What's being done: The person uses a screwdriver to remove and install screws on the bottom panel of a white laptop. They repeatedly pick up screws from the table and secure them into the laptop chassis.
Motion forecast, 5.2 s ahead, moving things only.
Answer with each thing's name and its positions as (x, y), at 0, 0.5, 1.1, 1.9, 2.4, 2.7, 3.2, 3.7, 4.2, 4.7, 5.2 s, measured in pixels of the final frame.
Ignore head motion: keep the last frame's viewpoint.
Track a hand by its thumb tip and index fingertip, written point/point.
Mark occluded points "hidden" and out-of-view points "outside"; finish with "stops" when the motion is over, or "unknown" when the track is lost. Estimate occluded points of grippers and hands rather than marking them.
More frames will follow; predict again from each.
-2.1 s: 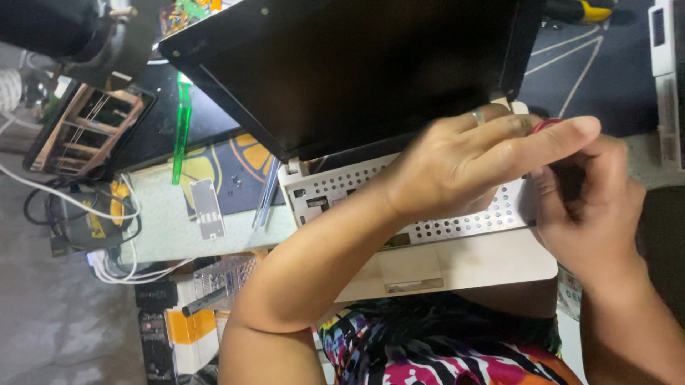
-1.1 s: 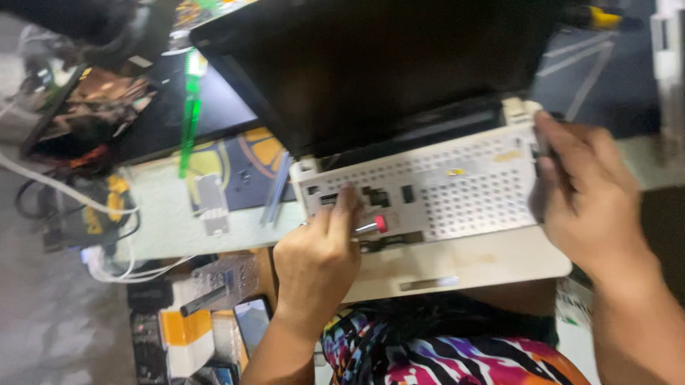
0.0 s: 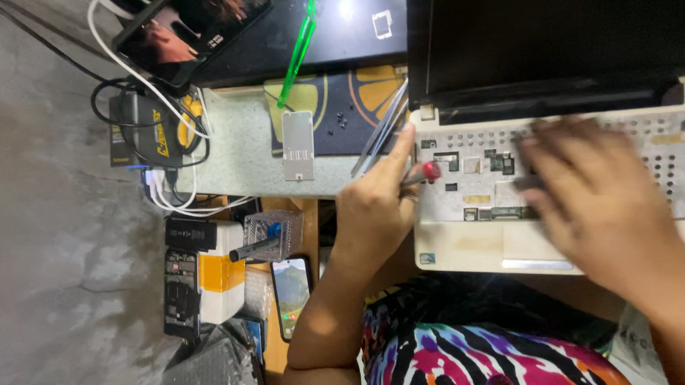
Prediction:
white laptop with keyboard removed: (551, 118) (541, 114) (532, 116) (539, 109) stops
silver screwdriver with red cap: (412, 179) (391, 178) (316, 123) (333, 112) (308, 104) (340, 114) (451, 141) (398, 128) (394, 143) stops
left hand: (416, 175)/(408, 126) (408, 184)/(393, 141) (320, 130)/(318, 119) (339, 120)/(332, 115) (324, 116)/(319, 111) (357, 111)/(355, 115) (460, 147)/(446, 137) (426, 146)/(413, 117) (399, 148)/(354, 134) (400, 148)/(348, 127) (418, 153)/(332, 139)
right hand: (535, 192)/(535, 144) (448, 173)/(432, 132) (439, 172)/(425, 127) (441, 189)/(426, 133) (440, 186)/(425, 133) (449, 168)/(441, 137) (464, 150)/(471, 141) (461, 147)/(467, 139) (465, 146)/(471, 140) (466, 145)/(472, 141) (463, 151)/(472, 141)

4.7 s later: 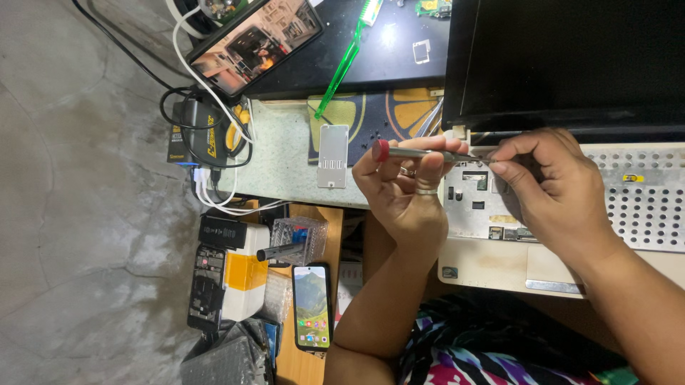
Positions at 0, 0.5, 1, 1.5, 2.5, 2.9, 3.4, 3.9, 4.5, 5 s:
silver screwdriver with red cap: (426, 154) (425, 157) (426, 159) (444, 154) (448, 154) (452, 157) (463, 154) (487, 153) (475, 143) (485, 146)
left hand: (433, 160)/(387, 138) (449, 166)/(373, 147) (450, 163)/(380, 152) (461, 162)/(432, 138) (464, 163)/(442, 138) (467, 163)/(452, 141) (481, 159)/(462, 144) (478, 166)/(495, 152) (485, 157)/(477, 134) (490, 164)/(486, 138)
right hand: (493, 164)/(499, 161) (490, 170)/(500, 161) (488, 172)/(498, 155) (482, 174)/(480, 147) stops

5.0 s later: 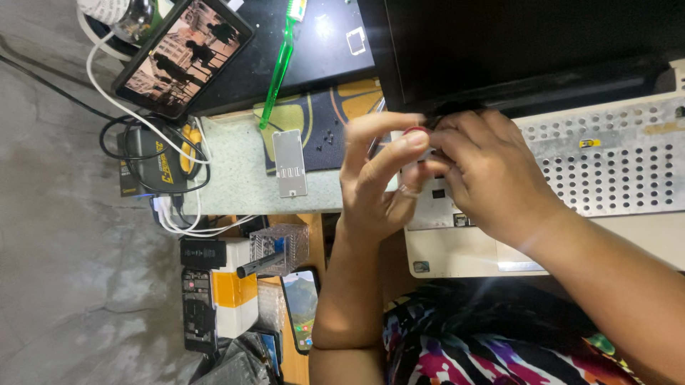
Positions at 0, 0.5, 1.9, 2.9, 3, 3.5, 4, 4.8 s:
silver screwdriver with red cap: (417, 140) (418, 138) (410, 141) (377, 145) (383, 144) (400, 148) (405, 141) (404, 142)
left hand: (431, 156)/(412, 135) (428, 143)/(423, 126) (417, 143)/(406, 129) (400, 154)/(352, 129) (408, 155)/(363, 131) (428, 149)/(396, 146) (422, 148)/(401, 137) (421, 145)/(404, 134)

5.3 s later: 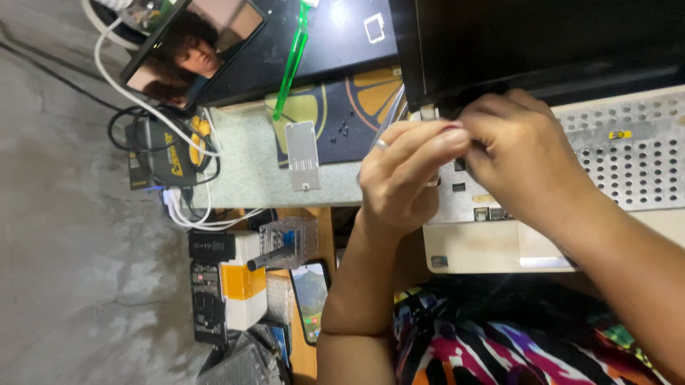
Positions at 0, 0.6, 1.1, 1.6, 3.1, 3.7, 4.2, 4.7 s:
silver screwdriver with red cap: (449, 133) (372, 173) (278, 208) (259, 219) (315, 157) (322, 130) (323, 120) (324, 123)
left hand: (434, 146)/(450, 133) (382, 183)/(322, 173) (260, 215)/(218, 194) (252, 230)/(202, 214) (310, 163)/(312, 137) (323, 133)/(322, 118) (326, 121)/(321, 122) (334, 123)/(337, 131)
right hand: (458, 143)/(456, 129) (460, 155)/(448, 133) (444, 154)/(440, 150) (365, 135)/(356, 128) (499, 222)/(510, 181) (497, 226)/(511, 184) (496, 227)/(510, 184) (492, 223)/(506, 180)

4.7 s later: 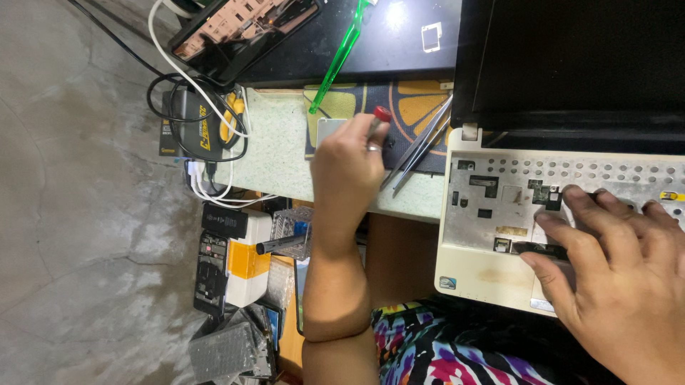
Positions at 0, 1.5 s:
silver screwdriver with red cap: (374, 126) (523, 252)
left hand: (384, 127)/(385, 136) (564, 276)/(559, 275)
right hand: (527, 258)/(551, 217) (578, 270)/(583, 269)

